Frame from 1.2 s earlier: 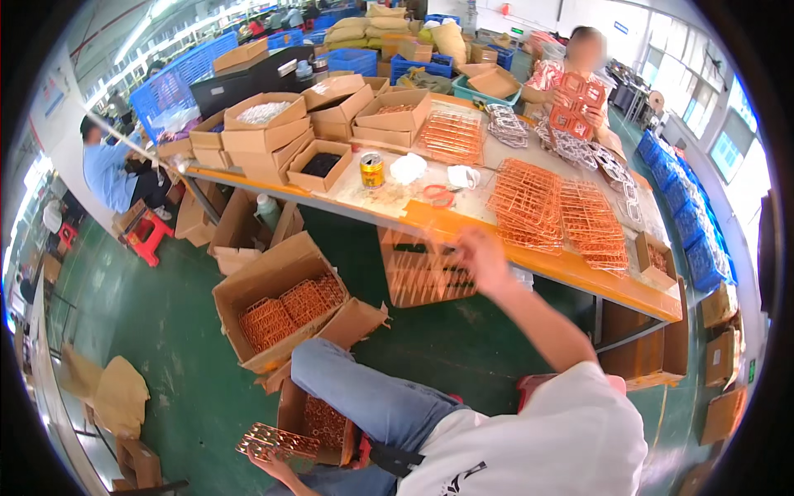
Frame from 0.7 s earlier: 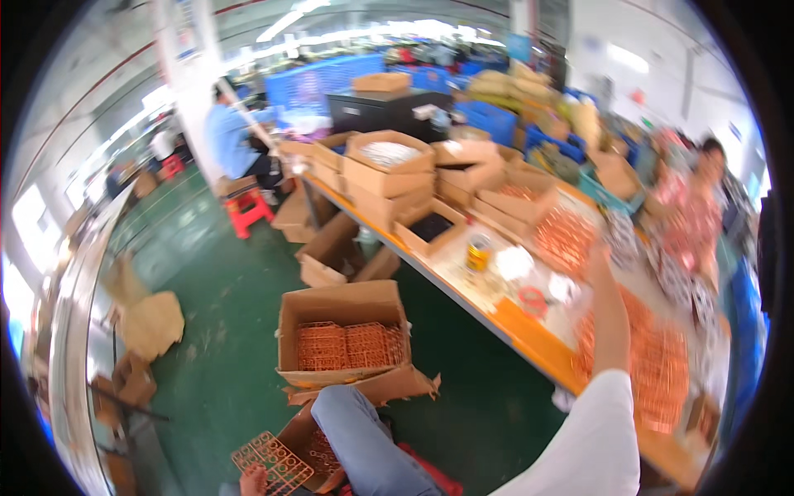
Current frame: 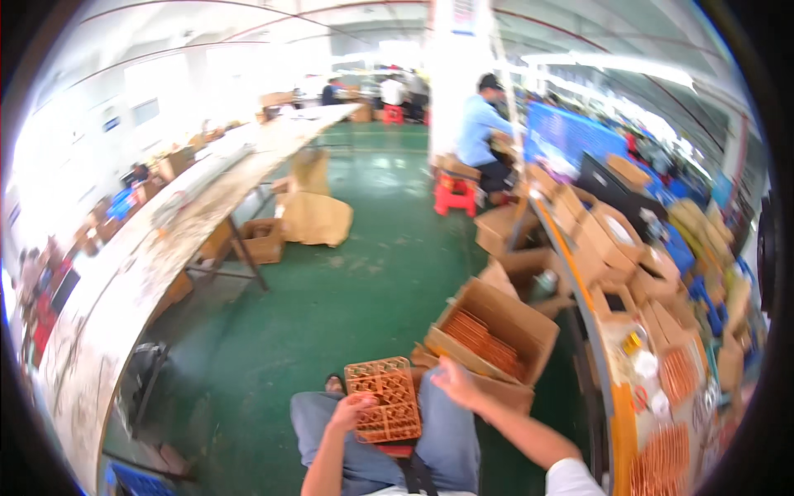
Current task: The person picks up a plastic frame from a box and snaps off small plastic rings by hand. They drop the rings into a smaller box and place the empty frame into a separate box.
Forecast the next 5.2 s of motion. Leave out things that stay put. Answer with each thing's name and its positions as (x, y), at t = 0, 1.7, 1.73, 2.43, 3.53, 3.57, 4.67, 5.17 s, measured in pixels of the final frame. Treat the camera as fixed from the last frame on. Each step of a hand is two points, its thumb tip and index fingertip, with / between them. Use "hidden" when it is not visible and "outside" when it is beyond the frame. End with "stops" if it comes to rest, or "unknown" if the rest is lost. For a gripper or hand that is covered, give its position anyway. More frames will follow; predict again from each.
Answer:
left hand: (368, 401)/(370, 398) (356, 380)/(362, 383) (355, 380)/(361, 381) (363, 391)/(365, 386) (378, 399)/(374, 397) (377, 400)/(374, 396) (361, 386)/(367, 384) (364, 398)/(360, 400)
right hand: (433, 380)/(441, 361) (389, 386)/(386, 382) (390, 387)/(386, 383) (389, 391)/(389, 389) (392, 398)/(389, 395) (393, 398)/(390, 395) (394, 385)/(395, 384) (386, 391)/(386, 394)

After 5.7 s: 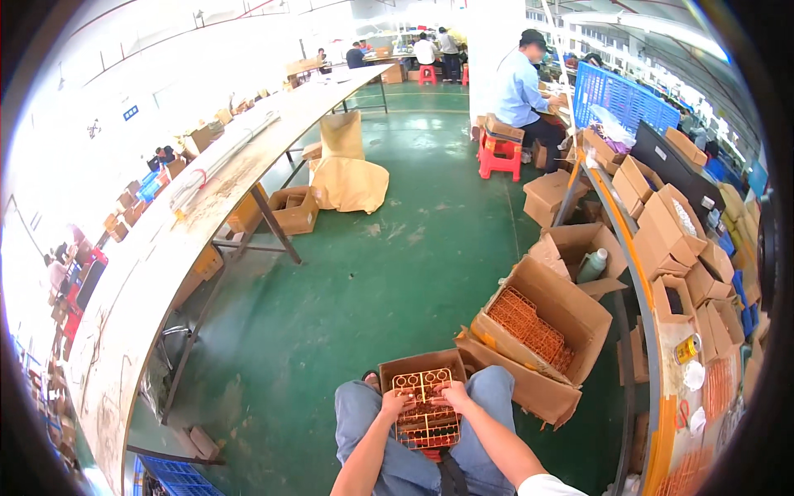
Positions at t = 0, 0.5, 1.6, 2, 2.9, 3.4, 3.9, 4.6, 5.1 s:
copper plastic ring frame: (426, 408) (430, 396) (428, 419) (428, 426) (420, 427) (424, 424) (422, 423) (427, 416) (435, 416)
left hand: (412, 394)/(413, 391) (398, 372)/(410, 363) (396, 374)/(410, 377) (412, 398)/(416, 396) (413, 393)/(413, 389) (411, 398)/(410, 395) (411, 393)/(414, 390) (400, 376)/(407, 371) (396, 367)/(416, 362)
right hand: (440, 392)/(437, 388) (455, 368)/(444, 369) (441, 381)/(437, 385) (437, 388)/(434, 389) (432, 392)/(428, 394) (441, 395)/(433, 390) (443, 381)/(439, 384) (455, 374)/(465, 365) (429, 445)/(434, 432)

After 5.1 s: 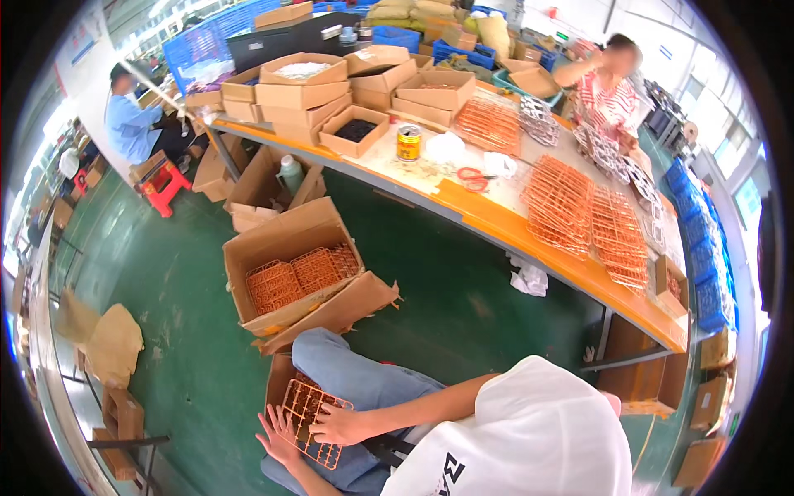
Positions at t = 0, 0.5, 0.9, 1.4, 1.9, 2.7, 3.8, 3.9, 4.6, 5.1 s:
copper plastic ring frame: (315, 423) (481, 120) (479, 126) stops
copper plastic ring frame: hidden hidden hidden (269, 296) (276, 300) (281, 415) (287, 409) (283, 413) (298, 420) (299, 422)
left hand: (258, 434)/(261, 413) (262, 447)/(266, 437) outside outside outside (282, 439)/(277, 433) (292, 427)/(284, 428) (285, 428)/(280, 427) (284, 429)/(281, 423) (289, 428)/(287, 429)
right hand: (337, 445)/(324, 438) (490, 146)/(492, 128) (447, 145)/(440, 136) (297, 289)/(303, 285) (283, 302)/(296, 295) (297, 404)/(291, 396) (302, 402)/(292, 399) (294, 402)/(283, 395) (292, 404)/(293, 403) (291, 407)/(295, 410)

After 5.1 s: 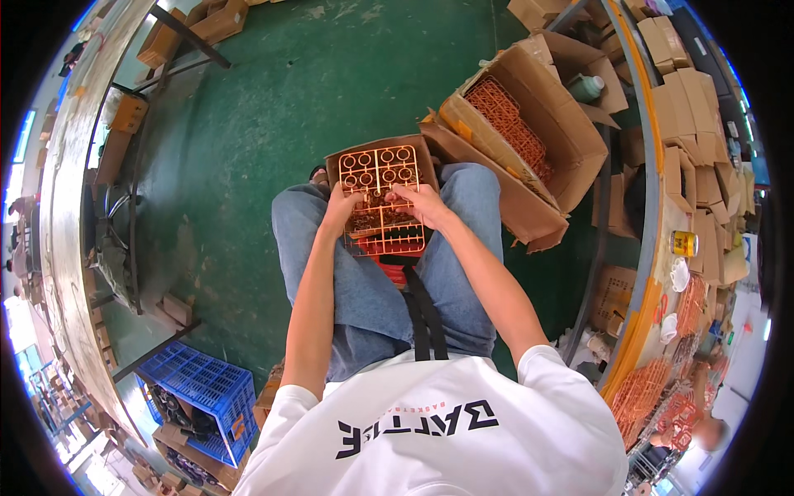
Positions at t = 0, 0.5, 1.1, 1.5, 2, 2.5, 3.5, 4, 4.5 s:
copper plastic ring frame: (382, 200) (387, 203) (395, 223) (395, 221) (391, 218) (391, 219) (399, 240) (396, 235) (390, 234)
left hand: (369, 191)/(363, 187) (367, 202)/(366, 192) (369, 188)/(373, 179) (376, 198)/(369, 193) (376, 194)/(370, 180) (368, 185)/(367, 174) (375, 200)/(377, 199) (373, 190)/(375, 185) (366, 197)/(371, 195)
right hand: (403, 188)/(399, 193) (408, 194)/(402, 187) (410, 184)/(406, 186) (406, 194)/(406, 194) (410, 183)/(406, 189) (412, 189)/(408, 176) (404, 201)/(405, 201) (403, 185)/(399, 189) (403, 187)/(405, 172)

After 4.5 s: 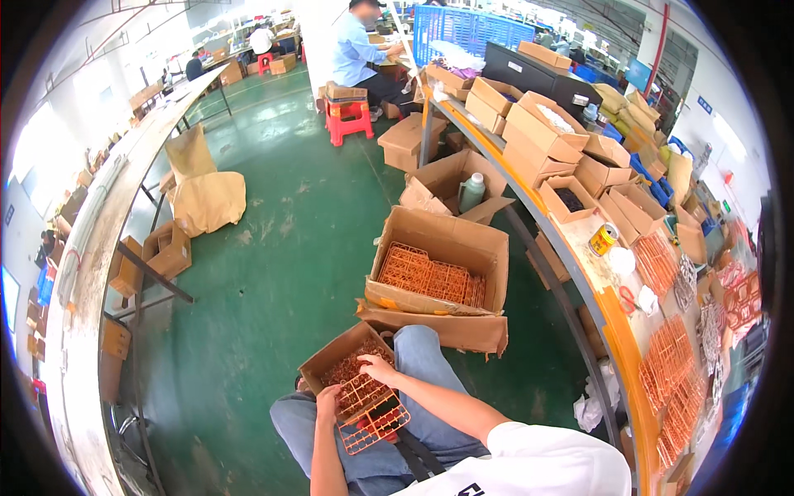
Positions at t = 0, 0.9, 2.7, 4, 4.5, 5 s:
copper plastic ring frame: (366, 409) (450, 364) hidden (655, 262) stops
copper plastic ring frame: hidden hidden (418, 274) (340, 372) (349, 371) (347, 373)
left hand: (337, 390)/(341, 386) (425, 305)/(423, 294) (272, 431)/(257, 425) (331, 388)/(324, 386) (337, 384)/(335, 380) (335, 387)/(333, 383)
right hand: (361, 370)/(358, 358) (462, 426)/(453, 396) (416, 281)/(429, 286) (356, 373)/(353, 375) (364, 368)/(360, 368) (364, 357)/(357, 359)

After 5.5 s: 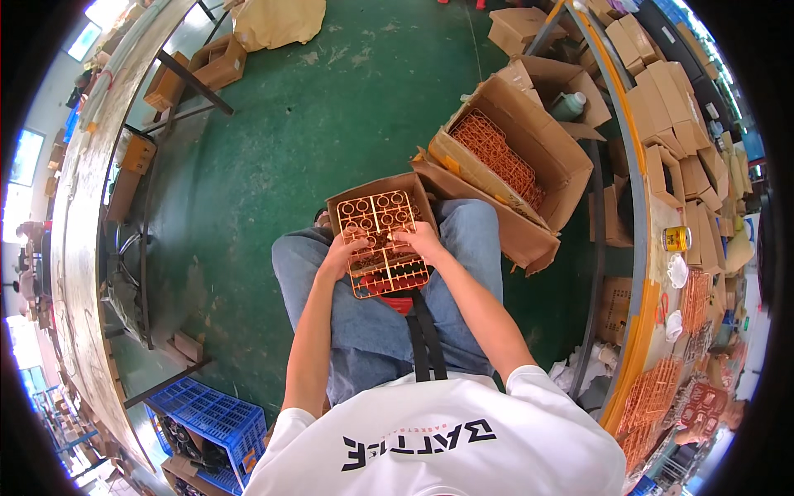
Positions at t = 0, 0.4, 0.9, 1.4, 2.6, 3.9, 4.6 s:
copper plastic ring frame: (382, 243) (378, 240) (378, 250) (381, 237) (384, 258) (389, 262) (392, 264)
left hand: (365, 240)/(361, 234) (361, 233)/(356, 229) (353, 248)/(354, 240) (352, 233)/(357, 232) (369, 241)/(364, 243) (354, 225)/(366, 220) (373, 228)/(370, 234)

